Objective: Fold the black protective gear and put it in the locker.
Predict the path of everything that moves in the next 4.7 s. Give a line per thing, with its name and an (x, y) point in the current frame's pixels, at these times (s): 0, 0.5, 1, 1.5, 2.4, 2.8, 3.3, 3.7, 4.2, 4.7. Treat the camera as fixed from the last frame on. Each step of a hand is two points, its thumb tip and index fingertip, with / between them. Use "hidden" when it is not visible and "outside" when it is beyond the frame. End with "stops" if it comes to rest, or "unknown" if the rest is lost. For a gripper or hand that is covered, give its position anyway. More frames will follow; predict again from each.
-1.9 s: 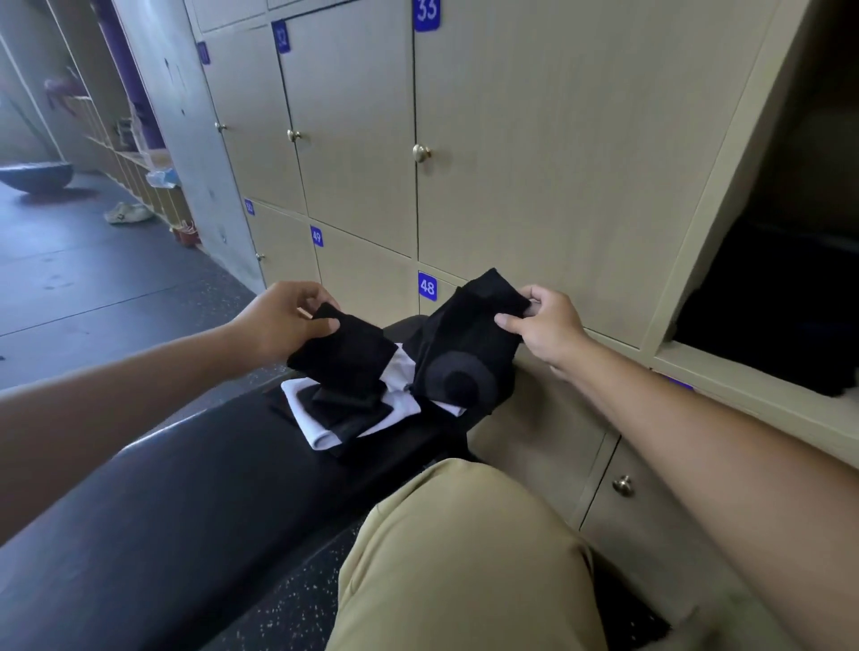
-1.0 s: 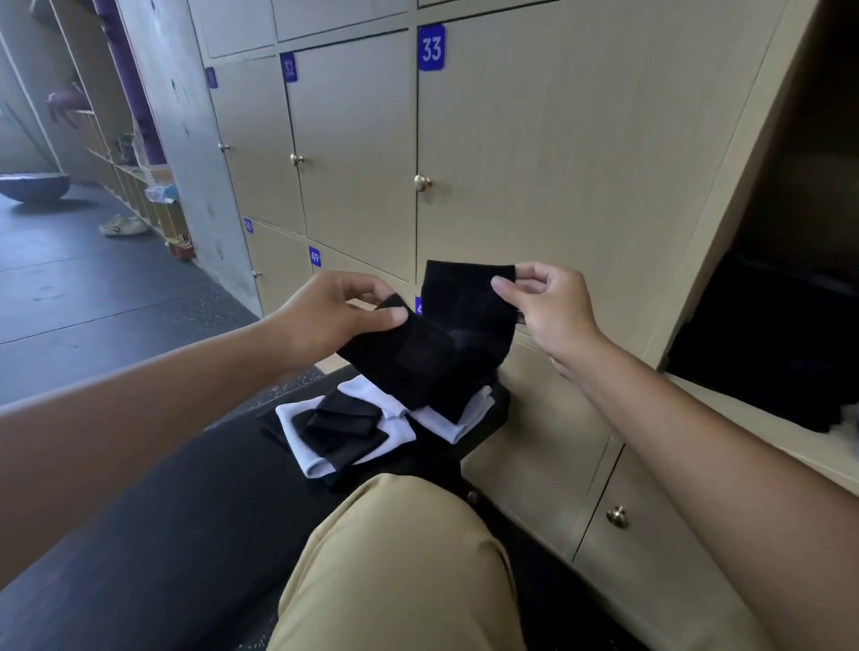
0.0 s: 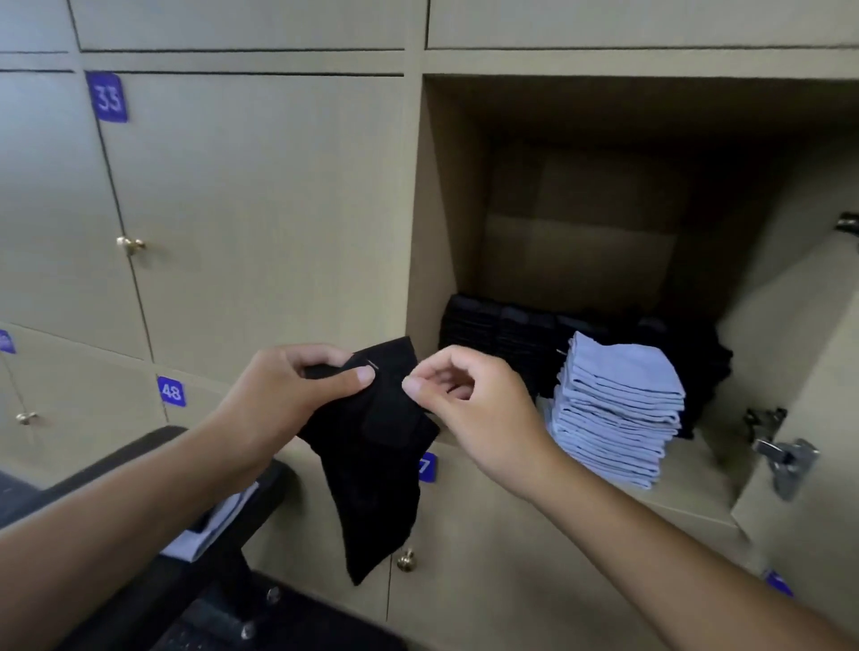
small black brace with grey patch: (376, 409) (426, 424) (467, 376) (486, 291) (475, 295) stops
black knee sleeve with grey ring: (372, 470) (397, 490) (373, 451) (389, 467) (385, 463) (375, 450) (379, 447) (369, 456) (352, 466) (372, 428)
left hand: (374, 377)/(374, 384) (408, 390)/(403, 415) (400, 396)/(401, 406) (406, 409)/(408, 413) (408, 413)/(406, 406) (392, 401)/(388, 393) (388, 380)/(378, 377) (360, 381)/(349, 377) (311, 393)/(300, 375) (290, 389)/(305, 394)
right hand: (407, 383)/(409, 381) (426, 428)/(428, 424) (485, 355)/(497, 338) (510, 285)/(497, 271) (485, 298)/(488, 290) (477, 289)/(470, 283) (435, 393)/(438, 384) (410, 514)/(418, 489) (414, 515)/(400, 512) (452, 427)/(447, 428)

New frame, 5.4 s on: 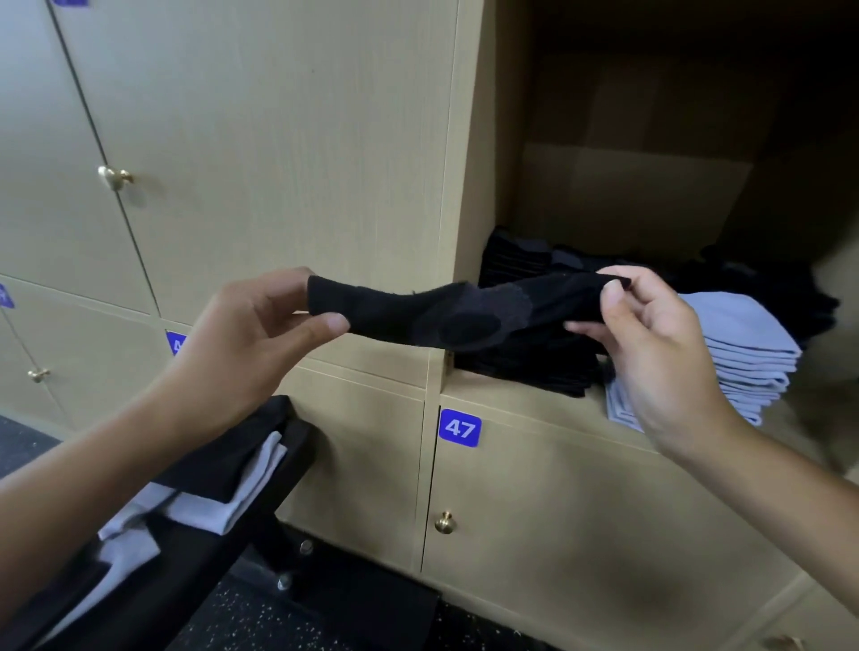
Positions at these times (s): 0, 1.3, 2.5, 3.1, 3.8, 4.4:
black knee sleeve with grey ring: (467, 315) (505, 392) (559, 334) (663, 230) (770, 198) (760, 246)
left hand: (345, 321)/(363, 316) (484, 347)/(462, 342) (509, 314)/(503, 322) (548, 329)/(533, 307) (585, 356)/(578, 342) (584, 366)/(577, 355)
right hand: (605, 286)/(579, 282) (540, 295)/(479, 314) (568, 328)/(582, 288) (698, 215)/(679, 191) (799, 184)/(792, 162) (783, 245)/(789, 230)

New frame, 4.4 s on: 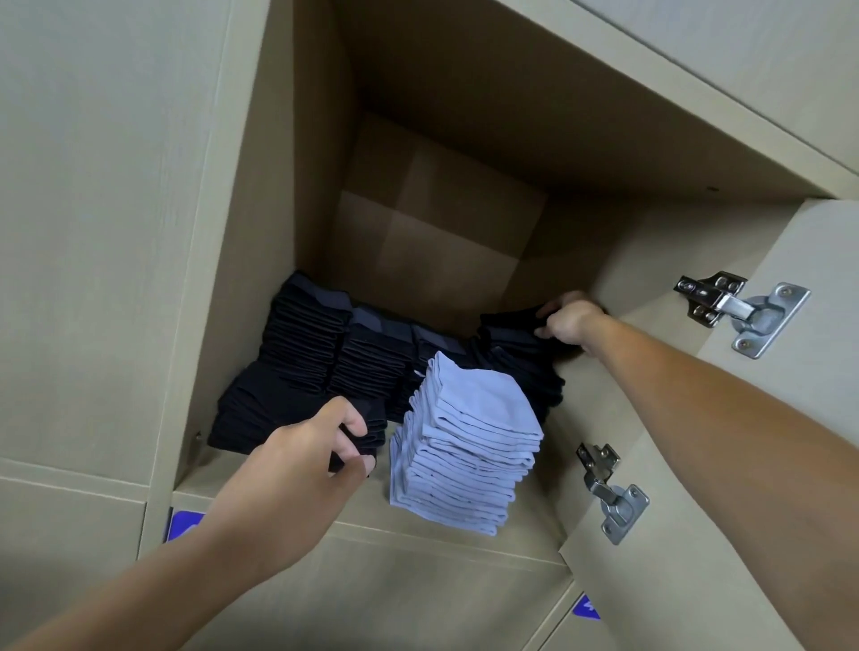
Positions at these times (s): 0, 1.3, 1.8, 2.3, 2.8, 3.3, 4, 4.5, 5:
black knee sleeve with grey ring: (521, 332) (514, 367) (527, 367) (549, 369) hidden hidden hidden hidden hidden
left hand: (367, 452)/(360, 438) (332, 449)/(328, 434) (285, 466)/(276, 469) (197, 492)/(186, 501) outside outside outside outside outside
right hand: (535, 334)/(539, 321) (483, 318)/(486, 330) (447, 329)/(448, 330) (334, 419)/(322, 411) (239, 489)/(234, 476) (119, 537)/(120, 525) (8, 599)/(17, 575) (39, 576)/(45, 559) outside/(16, 477)

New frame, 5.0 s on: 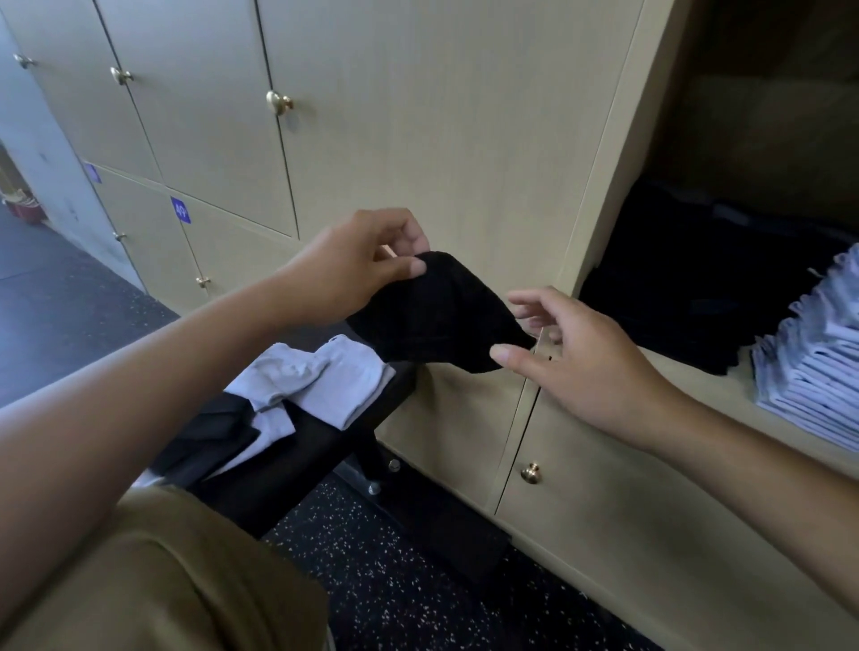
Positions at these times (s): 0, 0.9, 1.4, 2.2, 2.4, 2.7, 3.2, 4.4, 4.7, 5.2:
black knee sleeve with grey ring: (436, 315) (576, 373) (551, 323) (556, 316) (556, 334) (578, 362) (578, 369) (720, 362) (799, 320) outside
left hand: (420, 267)/(423, 263) (566, 367)/(559, 312) (489, 286)/(485, 275) (448, 246)/(449, 255) (470, 253)/(460, 257) (542, 281)/(515, 276) (601, 272)/(577, 282) (702, 306)/(686, 311) (706, 304)/(689, 310) (701, 332)/(695, 341)
right hand: (493, 347)/(499, 300) (565, 310)/(544, 314) (602, 366)/(590, 323) (700, 294)/(682, 285) (676, 299)/(679, 290) (630, 295)/(634, 300) (603, 296)/(592, 315) (716, 331)/(713, 310) (823, 288)/(783, 275) outside

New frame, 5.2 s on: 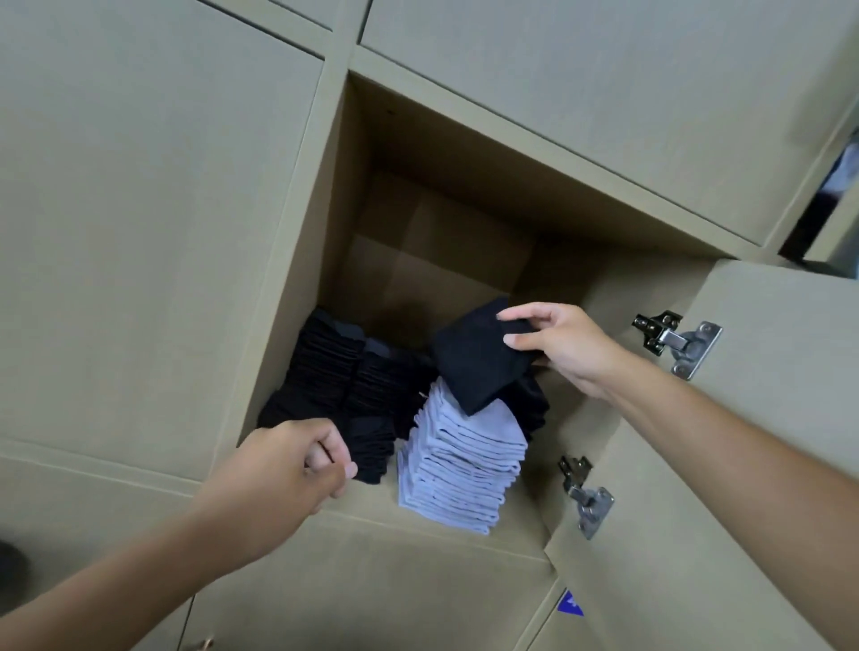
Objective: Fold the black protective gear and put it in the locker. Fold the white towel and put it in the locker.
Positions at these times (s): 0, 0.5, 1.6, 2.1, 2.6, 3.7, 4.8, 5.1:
black knee sleeve with grey ring: (481, 353) (539, 336) (514, 369) (511, 375) (506, 392) hidden hidden hidden
left hand: (347, 467)/(342, 477) (370, 487)/(365, 494) (357, 508)/(354, 510) (362, 513)/(358, 515) (349, 507)/(344, 509) (264, 517)/(248, 518) outside outside
right hand: (503, 345)/(495, 320) (551, 331)/(553, 310) (531, 358)/(550, 339) (483, 343)/(493, 346) (472, 366)/(472, 367) (438, 359)/(434, 362) (83, 590)/(86, 555) (78, 611)/(83, 578)

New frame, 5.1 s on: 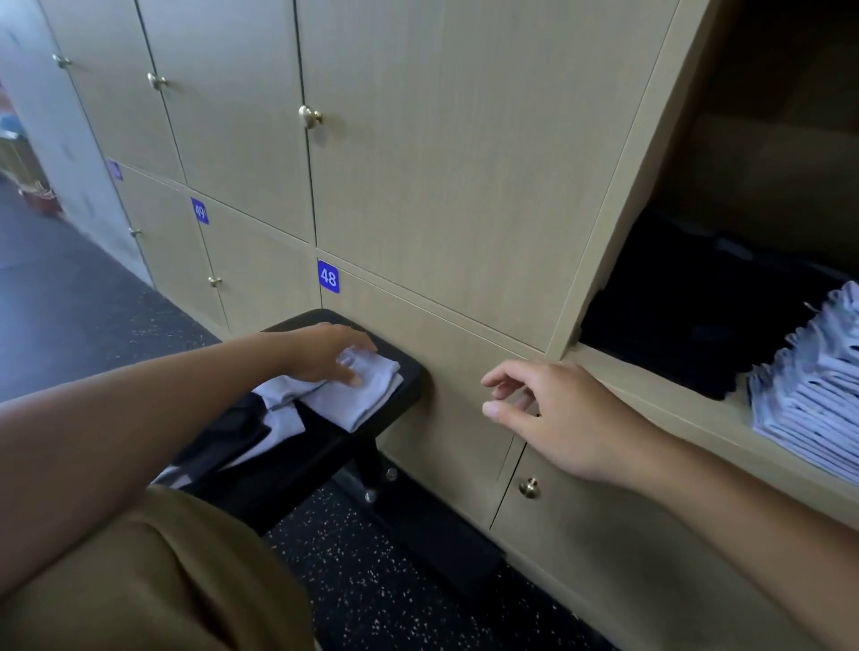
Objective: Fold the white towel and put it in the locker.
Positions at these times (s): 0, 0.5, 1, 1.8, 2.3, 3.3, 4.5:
white towel: (354, 388) (352, 404) (479, 375) (636, 356) (624, 339) (743, 313) outside
left hand: (362, 384)/(372, 351) (378, 383)/(375, 370) (481, 352)/(455, 335) (631, 324)/(604, 314) (605, 296)/(587, 282) (751, 350)/(765, 336) (678, 389)/(679, 372)
right hand: (483, 401)/(481, 385) (493, 405)/(487, 387) (536, 392)/(539, 356) (669, 336)/(688, 358) (682, 358)/(696, 370) (751, 311)/(727, 311) outside

